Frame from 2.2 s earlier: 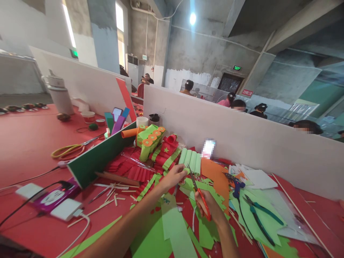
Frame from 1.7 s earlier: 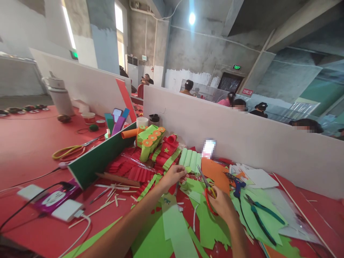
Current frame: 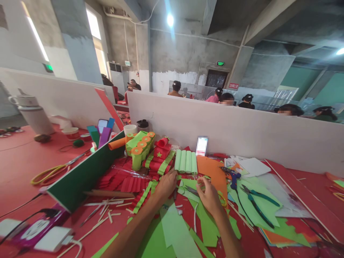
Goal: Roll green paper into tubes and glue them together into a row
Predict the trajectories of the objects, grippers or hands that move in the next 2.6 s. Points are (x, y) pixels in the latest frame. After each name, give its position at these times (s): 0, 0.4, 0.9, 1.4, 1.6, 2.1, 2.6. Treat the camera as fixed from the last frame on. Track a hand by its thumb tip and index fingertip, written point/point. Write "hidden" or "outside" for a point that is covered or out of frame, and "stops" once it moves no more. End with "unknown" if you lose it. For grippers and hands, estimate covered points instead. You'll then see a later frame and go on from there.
row of light green paper tubes: (186, 161) (186, 161) (187, 157) (192, 166) (194, 167) (197, 171) (199, 174)
left hand: (175, 177)/(177, 180) (177, 178)/(179, 179) (179, 174)/(180, 174) (179, 169)/(179, 170) (181, 170)/(181, 169) (178, 169)/(179, 169) (182, 174)/(185, 169)
right hand: (197, 185)/(196, 182) (195, 170)/(194, 163) (194, 166)/(195, 159) (205, 169)/(205, 166) (201, 175)/(206, 163) (202, 175)/(202, 171) (203, 178)/(203, 172)

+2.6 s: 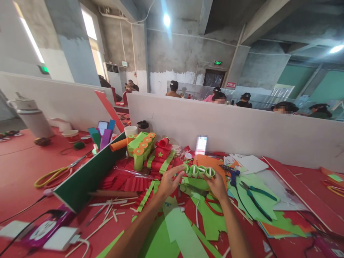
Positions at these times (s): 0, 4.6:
row of light green paper tubes: (199, 172) (205, 160)
left hand: (184, 173)/(186, 168) (185, 160)/(189, 159)

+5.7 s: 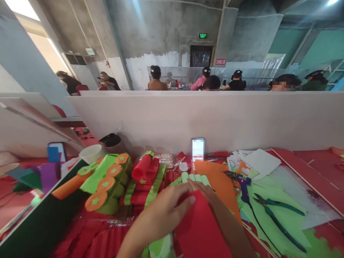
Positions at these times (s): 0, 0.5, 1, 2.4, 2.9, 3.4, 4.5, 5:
row of light green paper tubes: (196, 180) (197, 205) (203, 204) (203, 204) (202, 195) (199, 193) (197, 190) (198, 193)
red paper sheet: (200, 228) outside outside stops
small green paper circle: hidden hidden hidden (191, 218) (190, 208) (188, 197) (188, 194) hidden
left hand: (192, 200)/(193, 207) (174, 243)/(175, 227) (179, 189)/(185, 177) (186, 217)/(185, 217) (187, 224)/(188, 218) (187, 199)/(184, 198) (186, 193)/(183, 193) (173, 198)/(177, 192)
right hand: (194, 209)/(185, 190) (194, 248)/(180, 212) (218, 243)/(210, 241) (210, 232)/(206, 230) (202, 212)/(187, 195) (200, 194)/(191, 189) (200, 192)/(192, 187) (201, 194)/(192, 191)

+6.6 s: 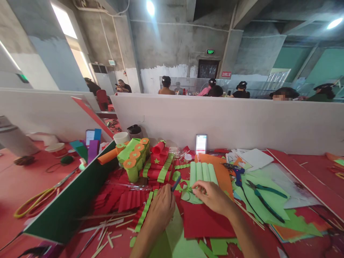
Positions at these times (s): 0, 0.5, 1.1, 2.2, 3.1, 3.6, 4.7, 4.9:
row of light green paper tubes: (203, 176) (203, 176) (202, 176) (188, 180) (193, 171) stops
red-handled scissors: (208, 198) (208, 198) hidden hidden hidden (247, 200) stops
red paper sheet: (207, 221) (207, 221) (207, 215) (194, 209) (203, 209) (202, 206) (202, 200) (200, 201)
gray-blue pen: (175, 185) (214, 185) (214, 184) (207, 189) (222, 192) (265, 190) (208, 187) (206, 188)
left hand: (172, 197)/(175, 190) (190, 202)/(188, 195) (184, 200)/(182, 201) (175, 193)/(178, 180) (179, 200)/(176, 180) (180, 198)/(177, 179) (182, 202)/(185, 199) (184, 206)/(188, 206)
right hand: (194, 190)/(192, 191) (209, 184)/(203, 186) (214, 189)/(209, 181) (204, 192)/(201, 185) (224, 198)/(220, 194) (263, 194)/(261, 192) (211, 189)/(206, 191) (208, 189)/(203, 191)

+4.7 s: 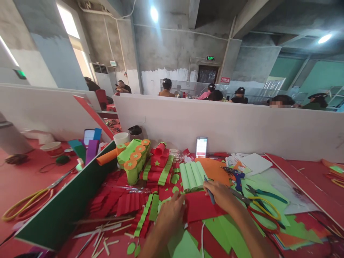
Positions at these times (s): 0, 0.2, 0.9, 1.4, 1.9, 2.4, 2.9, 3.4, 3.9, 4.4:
red paper sheet: (203, 205) (201, 205) (211, 201) stops
gray-blue pen: (210, 191) (207, 193) (201, 211) (204, 195) (199, 197) (198, 197) (198, 195) (203, 196) (202, 195) (198, 197)
left hand: (182, 206)/(186, 203) (184, 211)/(189, 210) (187, 218)/(192, 205) (186, 219)/(192, 207) (188, 220)/(189, 208) (188, 221)/(188, 211) (190, 221)/(188, 215) (189, 220)/(188, 215) (187, 219)/(187, 215) (188, 220)/(187, 212)
right hand: (212, 194)/(207, 196) (209, 193)/(204, 195) (197, 216)/(192, 212) (194, 192)/(192, 196) (192, 196)/(192, 199) (192, 197)/(193, 200) (193, 196)/(193, 199) (196, 195)/(199, 198) (195, 194)/(197, 198) (192, 196)/(193, 200)

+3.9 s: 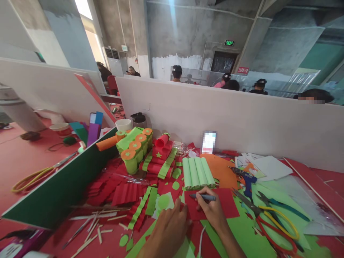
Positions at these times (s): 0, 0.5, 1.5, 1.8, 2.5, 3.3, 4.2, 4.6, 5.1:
gray-blue pen: (205, 197) (199, 198) (208, 199) (206, 200) (202, 201) (215, 198) (201, 202) (181, 177) (179, 185)
left hand: (185, 220)/(185, 215) (186, 222)/(186, 211) (185, 220)/(186, 211) (185, 220)/(186, 211) (185, 220)/(185, 215) (178, 204)/(186, 187) (187, 207)/(190, 206) (177, 188)/(176, 190) (174, 194)/(174, 189)
right hand: (197, 195)/(199, 199) (193, 197)/(194, 200) (199, 196)/(202, 201) (197, 199)/(200, 203) (194, 200)/(196, 203) (207, 197)/(209, 197) (204, 203)/(200, 200) (208, 197)/(207, 187) (213, 200)/(213, 187)

